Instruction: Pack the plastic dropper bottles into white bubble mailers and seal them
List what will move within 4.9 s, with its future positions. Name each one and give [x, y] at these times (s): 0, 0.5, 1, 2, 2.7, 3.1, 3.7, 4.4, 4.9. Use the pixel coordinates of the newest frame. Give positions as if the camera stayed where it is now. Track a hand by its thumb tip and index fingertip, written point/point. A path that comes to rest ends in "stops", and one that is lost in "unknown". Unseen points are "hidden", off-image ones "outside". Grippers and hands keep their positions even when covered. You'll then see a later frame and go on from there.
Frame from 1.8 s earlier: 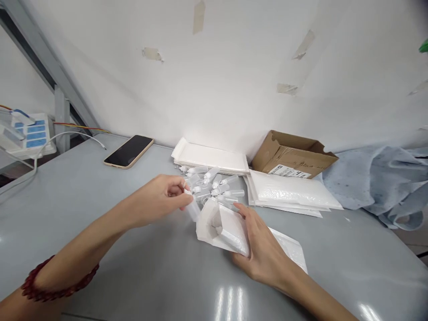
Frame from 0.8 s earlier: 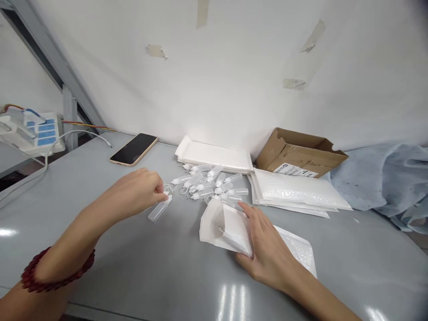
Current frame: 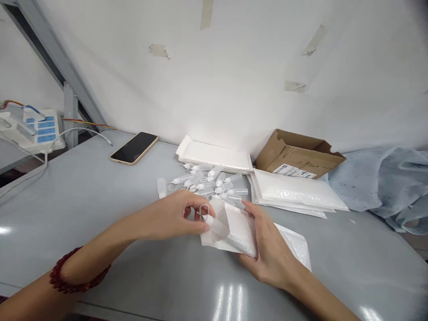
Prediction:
white bubble mailer: [255, 237] [259, 237] [269, 247] [264, 246] [267, 244] [268, 241] [309, 247] [309, 184] [308, 183]
left hand: [207, 225]/[214, 223] [205, 215]/[204, 219] [220, 239]/[223, 252] [210, 230]/[201, 238] [212, 245]/[214, 243] [214, 253]/[224, 240] [240, 233]/[232, 245] [277, 181]/[270, 185] [248, 175]/[246, 174]
right hand: [246, 246]/[242, 203] [244, 246]/[241, 204] [244, 255]/[232, 212] [228, 247]/[220, 238] [229, 270]/[216, 253] [238, 272]/[223, 255] [276, 243]/[267, 242] [286, 192]/[294, 184] [280, 195]/[289, 180]

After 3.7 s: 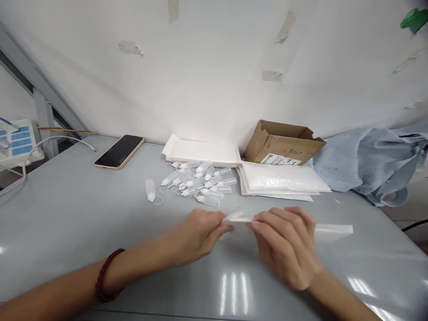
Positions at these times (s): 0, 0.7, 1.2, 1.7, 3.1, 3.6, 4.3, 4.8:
white bubble mailer: [284, 227] [290, 170] [289, 170] [285, 168] [285, 168] [289, 181] [285, 172] [284, 172]
white bubble mailer: [202, 150] [202, 150] [202, 150] [205, 151] hidden hidden [232, 226] [232, 226]
left hand: [227, 223]/[221, 235] [263, 170]/[255, 175] [234, 168]/[233, 167] [184, 157]/[187, 152] unknown
right hand: [258, 228]/[249, 228] [272, 180]/[278, 171] [266, 183]/[274, 168] [263, 187]/[269, 173] [291, 203]/[294, 180] [271, 196]/[261, 178] [272, 175]/[260, 167] [271, 183]/[272, 167]

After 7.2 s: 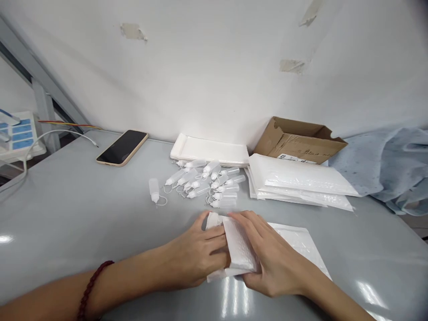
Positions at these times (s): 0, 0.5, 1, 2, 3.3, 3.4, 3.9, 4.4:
white bubble mailer: [267, 248] [278, 228] [279, 225] [270, 230] [270, 231] [267, 233] [262, 246] [265, 235]
clear plastic dropper bottle: [225, 203] [225, 203] [218, 204] [215, 218] hidden hidden hidden hidden
clear plastic dropper bottle: [225, 196] [225, 196] [225, 196] [225, 196] [219, 224] [222, 233] hidden hidden
left hand: [218, 255]/[225, 261] [210, 210]/[217, 206] [207, 208]/[208, 208] [210, 221]/[210, 217] [202, 226]/[199, 227] [207, 234]/[207, 237] [225, 252]/[226, 271] [156, 189]/[151, 189]
right hand: [251, 267]/[228, 218] [275, 237]/[253, 207] [275, 235]/[253, 203] [264, 241]/[244, 208] [256, 239]/[242, 202] [252, 242]/[239, 206] [245, 259]/[228, 215] [249, 241]/[237, 205]

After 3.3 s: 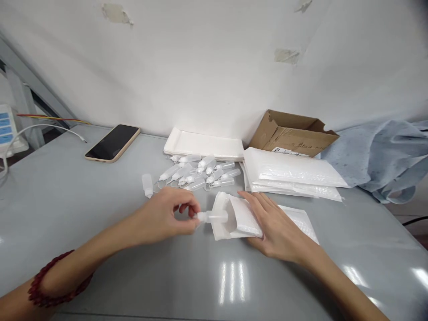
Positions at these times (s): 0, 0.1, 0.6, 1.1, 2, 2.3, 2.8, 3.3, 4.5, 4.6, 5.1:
white bubble mailer: [263, 222] [260, 224] [255, 236] [259, 226] [260, 228] [258, 232] [258, 238] [258, 238] [258, 232] [258, 232] [267, 231]
clear plastic dropper bottle: [147, 185] [147, 185] [147, 185] [141, 180] [217, 218] [217, 228] hidden hidden hidden hidden hidden
clear plastic dropper bottle: [213, 217] [217, 226] hidden hidden hidden hidden hidden hidden hidden hidden hidden
left hand: [196, 220]/[194, 221] [202, 227]/[202, 230] [219, 243]/[220, 261] [149, 185]/[144, 185] [200, 210]/[203, 207] [206, 226]/[207, 235] [209, 250]/[206, 265] [211, 243]/[217, 255] [197, 209]/[199, 213] [198, 212]/[194, 220] [215, 230]/[209, 243]
right hand: [250, 230]/[237, 195] [246, 234]/[233, 199] [239, 249]/[223, 208] [243, 232]/[231, 198] [243, 233]/[234, 195] [240, 237]/[228, 199] [237, 245]/[222, 207] [234, 249]/[220, 207] [219, 254]/[222, 224] [218, 253]/[221, 234] [221, 254]/[218, 239]

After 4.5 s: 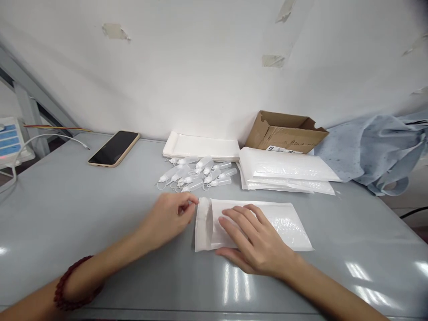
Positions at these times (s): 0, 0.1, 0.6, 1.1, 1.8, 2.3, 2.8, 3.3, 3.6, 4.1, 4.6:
white bubble mailer: [253, 226] [254, 225] [262, 224] [261, 225] [262, 224] [262, 225] [277, 232] [295, 161] stops
left hand: [196, 207]/[198, 211] [197, 210]/[194, 218] [214, 226]/[208, 240] [214, 232]/[220, 228] [214, 233]/[218, 206] [208, 246]/[217, 231] [217, 228]/[227, 227] [263, 153]/[258, 162] [255, 151]/[252, 156] [205, 154]/[207, 152] [199, 152]/[202, 155]
right hand: [218, 249]/[219, 220] [217, 248]/[219, 230] [219, 249]/[217, 235] [224, 258]/[214, 245] [224, 265]/[215, 252] [224, 257]/[217, 253] [248, 257]/[227, 236] [291, 175]/[290, 172] [279, 173]/[285, 164] [276, 176]/[283, 164] [271, 179]/[280, 168]

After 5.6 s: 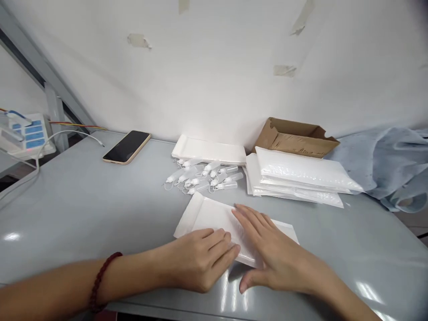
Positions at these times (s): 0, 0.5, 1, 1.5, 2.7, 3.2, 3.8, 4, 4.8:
white bubble mailer: [234, 230] [239, 228] [254, 235] [255, 227] [245, 225] [246, 226] [251, 223] stops
clear plastic dropper bottle: [175, 176] [175, 176] [175, 176] [172, 167] hidden hidden hidden hidden hidden
clear plastic dropper bottle: hidden hidden [189, 176] [189, 176] [189, 176] [190, 175] [193, 174] [200, 192] hidden
left hand: [229, 263]/[238, 249] [203, 200]/[200, 211] [221, 208]/[238, 222] [179, 163]/[179, 161] [212, 220]/[215, 226] [209, 186]/[212, 174] [191, 170]/[190, 175] [189, 180]/[185, 190] [177, 178]/[173, 179]
right hand: [238, 289]/[231, 212] [240, 248]/[232, 206] [234, 249]/[225, 210] [244, 230]/[237, 201] [236, 236]/[232, 202] [235, 233]/[233, 201] [240, 227]/[238, 197] [239, 227]/[239, 196] [241, 229]/[241, 195]

